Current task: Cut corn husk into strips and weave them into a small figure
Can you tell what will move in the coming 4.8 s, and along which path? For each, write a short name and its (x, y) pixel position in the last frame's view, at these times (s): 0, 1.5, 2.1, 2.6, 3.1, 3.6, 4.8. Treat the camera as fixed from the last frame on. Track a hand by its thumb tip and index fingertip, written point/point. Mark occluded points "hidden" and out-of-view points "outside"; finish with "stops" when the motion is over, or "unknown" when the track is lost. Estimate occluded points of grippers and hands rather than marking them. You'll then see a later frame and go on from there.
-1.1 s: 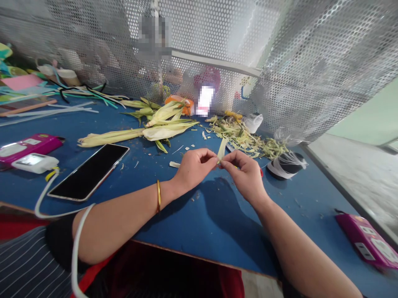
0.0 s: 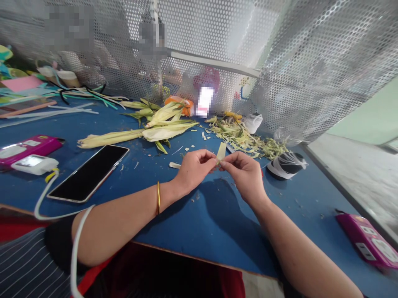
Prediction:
right hand: (221, 162)/(224, 165) (222, 164)/(216, 169) (220, 162)/(223, 163) (220, 163)/(220, 162) (219, 163)/(220, 165) (220, 161)/(222, 162) (220, 159)/(223, 167)

